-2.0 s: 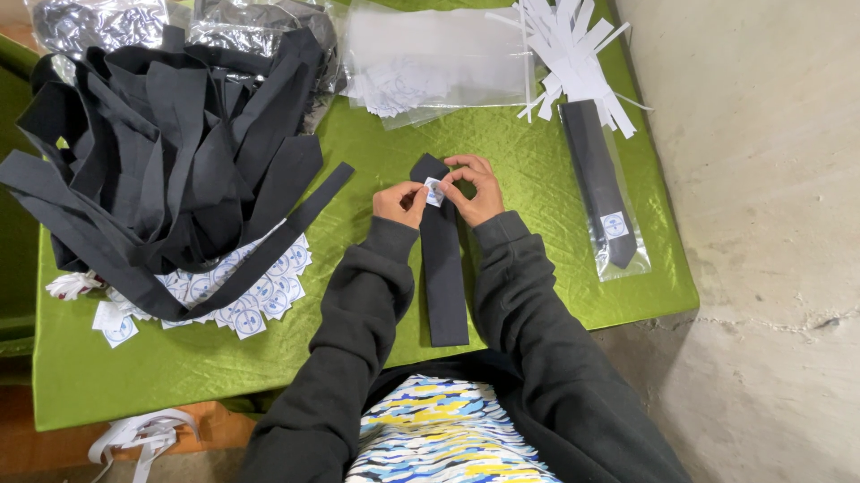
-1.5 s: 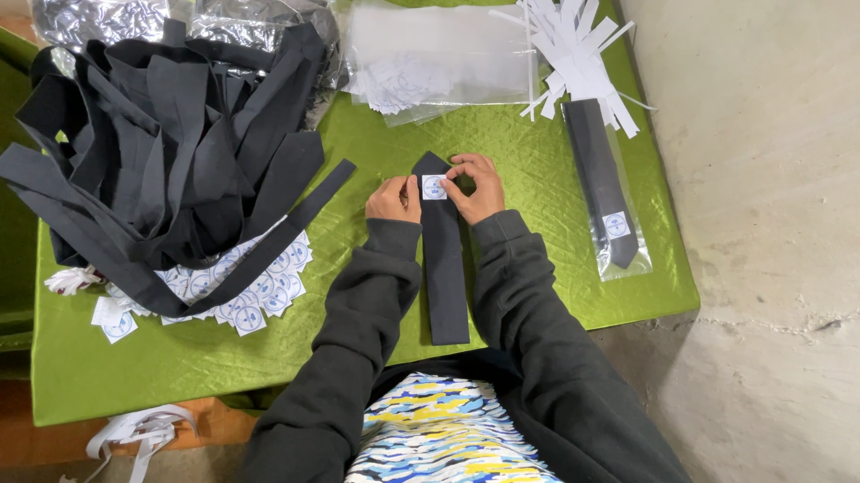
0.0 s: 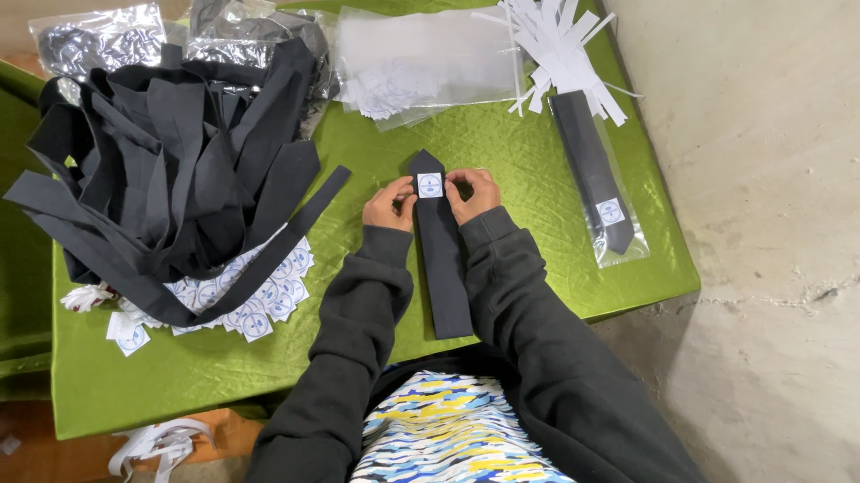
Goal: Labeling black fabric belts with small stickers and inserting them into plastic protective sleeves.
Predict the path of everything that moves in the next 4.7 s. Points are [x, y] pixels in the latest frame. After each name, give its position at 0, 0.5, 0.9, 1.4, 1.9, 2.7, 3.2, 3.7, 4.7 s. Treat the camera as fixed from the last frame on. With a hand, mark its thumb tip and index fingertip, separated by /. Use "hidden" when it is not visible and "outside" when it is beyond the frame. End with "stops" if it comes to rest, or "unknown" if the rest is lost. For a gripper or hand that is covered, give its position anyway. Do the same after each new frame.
left hand: [413, 194]/[410, 179] [406, 190]/[407, 179] [406, 195]/[416, 185] [410, 199]/[427, 189] [413, 206]/[435, 193] [417, 193]/[413, 177] [419, 191]/[414, 177] [418, 192]/[412, 179] [397, 186]/[401, 182]
right hand: [448, 183]/[449, 176] [454, 180]/[448, 176] [454, 181]/[448, 177] [452, 183]/[447, 180] [449, 181]/[450, 182] [442, 182]/[444, 185] [440, 188]/[446, 190] [439, 184]/[446, 187] [446, 110]/[447, 100]

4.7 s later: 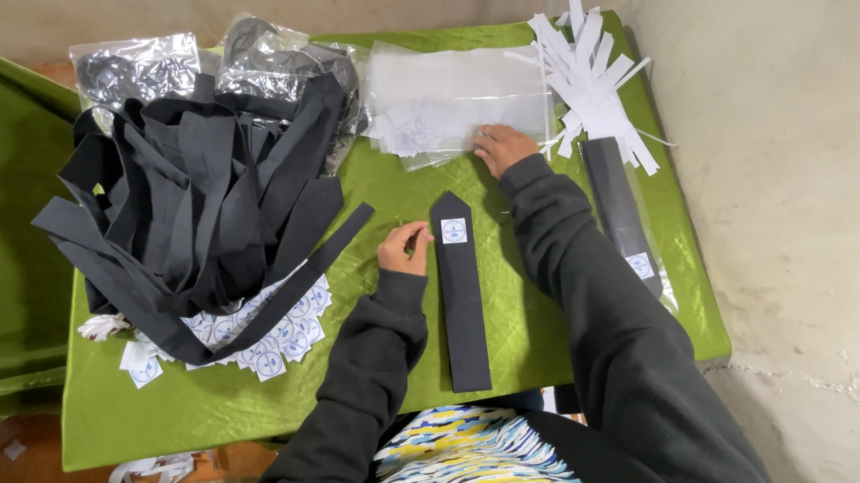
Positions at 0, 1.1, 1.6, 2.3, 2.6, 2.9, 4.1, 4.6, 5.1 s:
clear plastic sleeve: [473, 141] [458, 148] [461, 137] [449, 131] [420, 111] [423, 133] [430, 133] stops
left hand: [422, 230]/[426, 226] [425, 231]/[428, 225] [420, 220]/[421, 211] [433, 199]/[428, 176] [428, 196]/[410, 171] [426, 193]/[406, 169] [430, 196]/[423, 186] [419, 194]/[419, 194] [419, 193]/[419, 194]
right hand: [474, 150]/[475, 139] [458, 118]/[455, 133] [481, 98]/[469, 107] [443, 90]/[455, 54] [460, 100]/[480, 63] [439, 205]/[439, 169] [461, 185]/[464, 183] [458, 215]/[474, 197] [448, 229]/[465, 225]

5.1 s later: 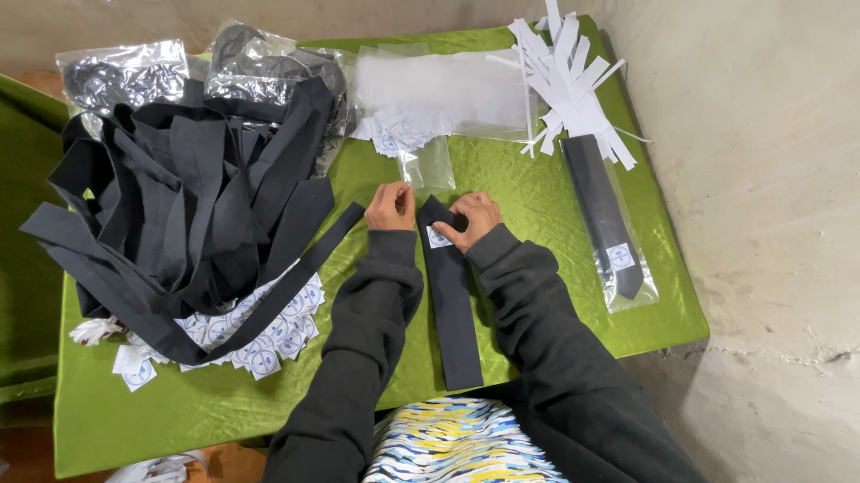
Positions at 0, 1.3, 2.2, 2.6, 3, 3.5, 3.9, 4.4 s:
folded black fabric belt (tie-shaped): [450, 291] [445, 273] [447, 279] [450, 280] [449, 280] [448, 279] [444, 275] [445, 269]
small white sticker with blue logo: [438, 235] [440, 214] [440, 217] [443, 220] [445, 223] [440, 220] [439, 216] [440, 210]
clear plastic sleeve: [417, 123] [421, 153] [417, 159] [426, 160] [421, 158] [423, 160] [421, 159] [427, 170]
left hand: [407, 188]/[407, 190] [417, 211]/[395, 186] [418, 201]/[408, 180] [417, 203]/[413, 186] [418, 203]/[410, 186] [412, 206]/[411, 186] [413, 206]/[411, 181] [431, 217]/[419, 200]
right hand: [436, 224]/[453, 220] [441, 199]/[451, 202] [450, 229]/[470, 185] [451, 254]/[459, 238] [446, 233]/[457, 219] [442, 235]/[445, 220] [438, 315]/[442, 284] [450, 366]/[452, 337]

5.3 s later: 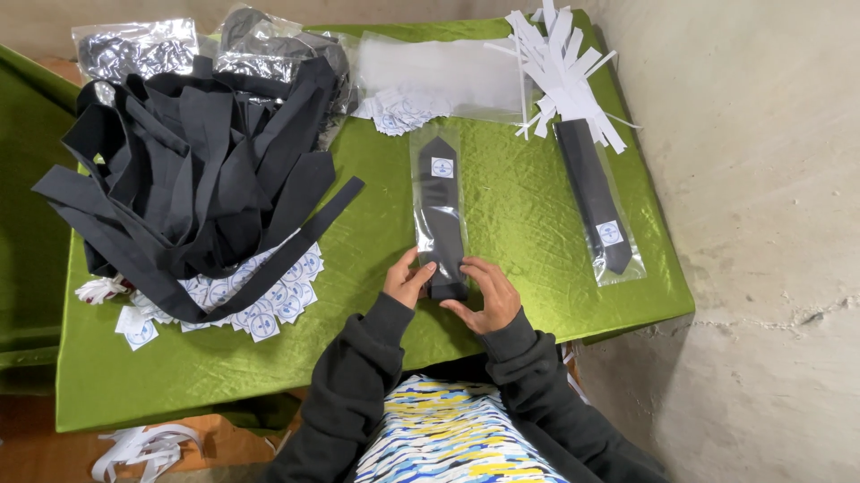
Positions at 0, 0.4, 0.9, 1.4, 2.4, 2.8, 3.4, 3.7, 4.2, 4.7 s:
small white sticker with blue logo: [442, 168] [442, 161] [445, 160] [473, 163] [466, 166] [464, 167] [461, 170] [458, 171] stops
left hand: [424, 265]/[418, 248] [433, 267]/[428, 248] [450, 285]/[431, 252] [411, 282]/[401, 248] [416, 290]/[421, 271] [438, 311]/[430, 282] [437, 312]/[434, 280] [437, 312]/[433, 281] [408, 296]/[404, 272] [402, 297]/[381, 272]
right hand: [442, 299]/[460, 271] [447, 288]/[458, 272] [449, 282]/[460, 278] [431, 288]/[432, 275] [440, 278]/[429, 263] [422, 270]/[409, 249] [443, 198]/[435, 173] [456, 165]/[454, 142] [479, 156]/[480, 145] [481, 157]/[479, 150]

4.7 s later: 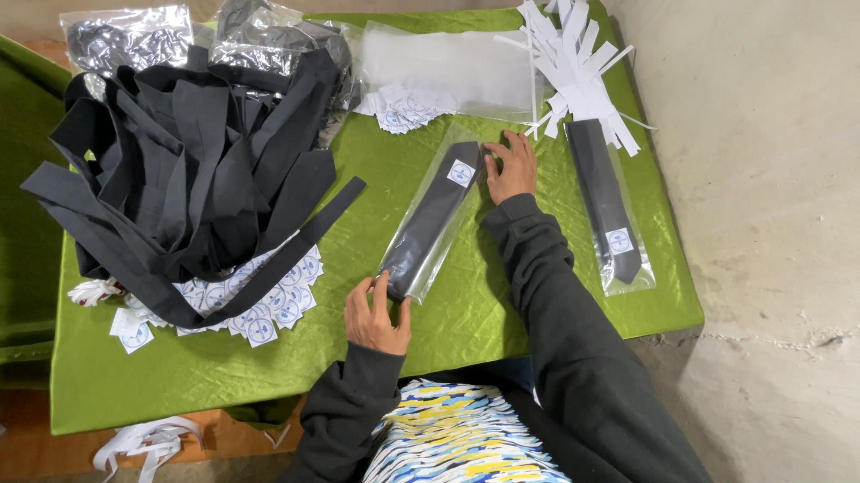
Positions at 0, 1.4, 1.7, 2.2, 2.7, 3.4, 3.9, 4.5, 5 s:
folded black fabric belt (tie-shaped): [431, 217] [442, 223] [441, 223] [445, 216] [440, 220] stops
clear plastic sleeve: [431, 213] [442, 219] [441, 218] [445, 212] [440, 216] stops
left hand: [405, 301]/[384, 275] [403, 303]/[414, 293] [411, 318]/[428, 294] [429, 318]/[435, 294] [431, 316]/[439, 293] [428, 318]/[437, 293] [408, 315]/[434, 297] [446, 331]/[439, 298] [444, 326]/[439, 301]
right hand: [490, 155]/[488, 147] [492, 153]/[489, 143] [491, 152]/[490, 142] [422, 312]/[403, 300] [423, 250]/[421, 214] [440, 177]/[442, 148] [467, 164]/[467, 152] [480, 163]/[476, 152] [420, 297]/[403, 274]

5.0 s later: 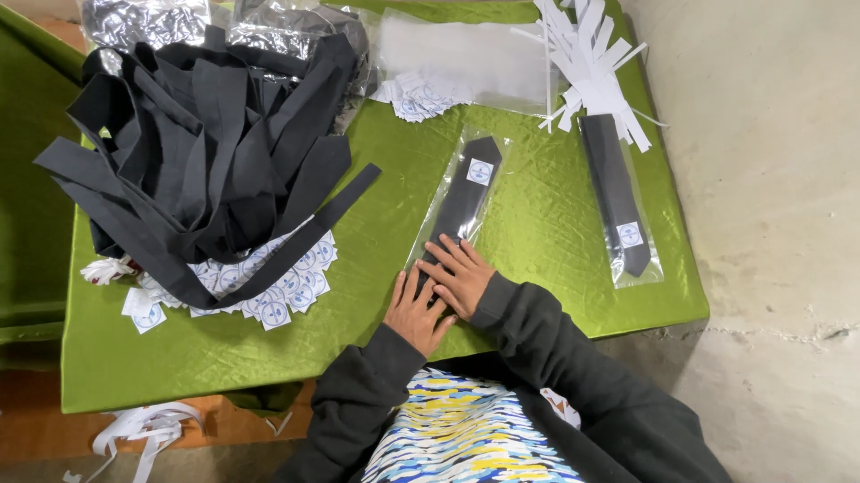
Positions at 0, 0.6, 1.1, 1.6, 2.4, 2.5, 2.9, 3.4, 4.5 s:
folded black fabric belt (tie-shaped): [457, 216] [452, 226] [452, 225] [454, 222] [453, 229] [453, 227] [455, 225] [455, 228] [457, 236]
clear plastic sleeve: [457, 212] [452, 222] [452, 221] [454, 218] [453, 225] [453, 223] [455, 221] [455, 224] [457, 233]
left hand: [456, 316]/[452, 291] [456, 319]/[453, 289] [456, 318]/[453, 290] [456, 317]/[454, 291] [455, 320]/[454, 291] [455, 320]/[454, 292] [455, 323]/[455, 293] [437, 313]/[447, 292] [426, 322]/[428, 296]
right hand: [433, 286]/[417, 262] [452, 208]/[451, 174] [473, 158]/[480, 133] [439, 238]/[431, 207] [459, 189]/[459, 158] [464, 179]/[465, 149] [482, 150]/[496, 127] [501, 155]/[507, 159] [521, 161]/[512, 157]

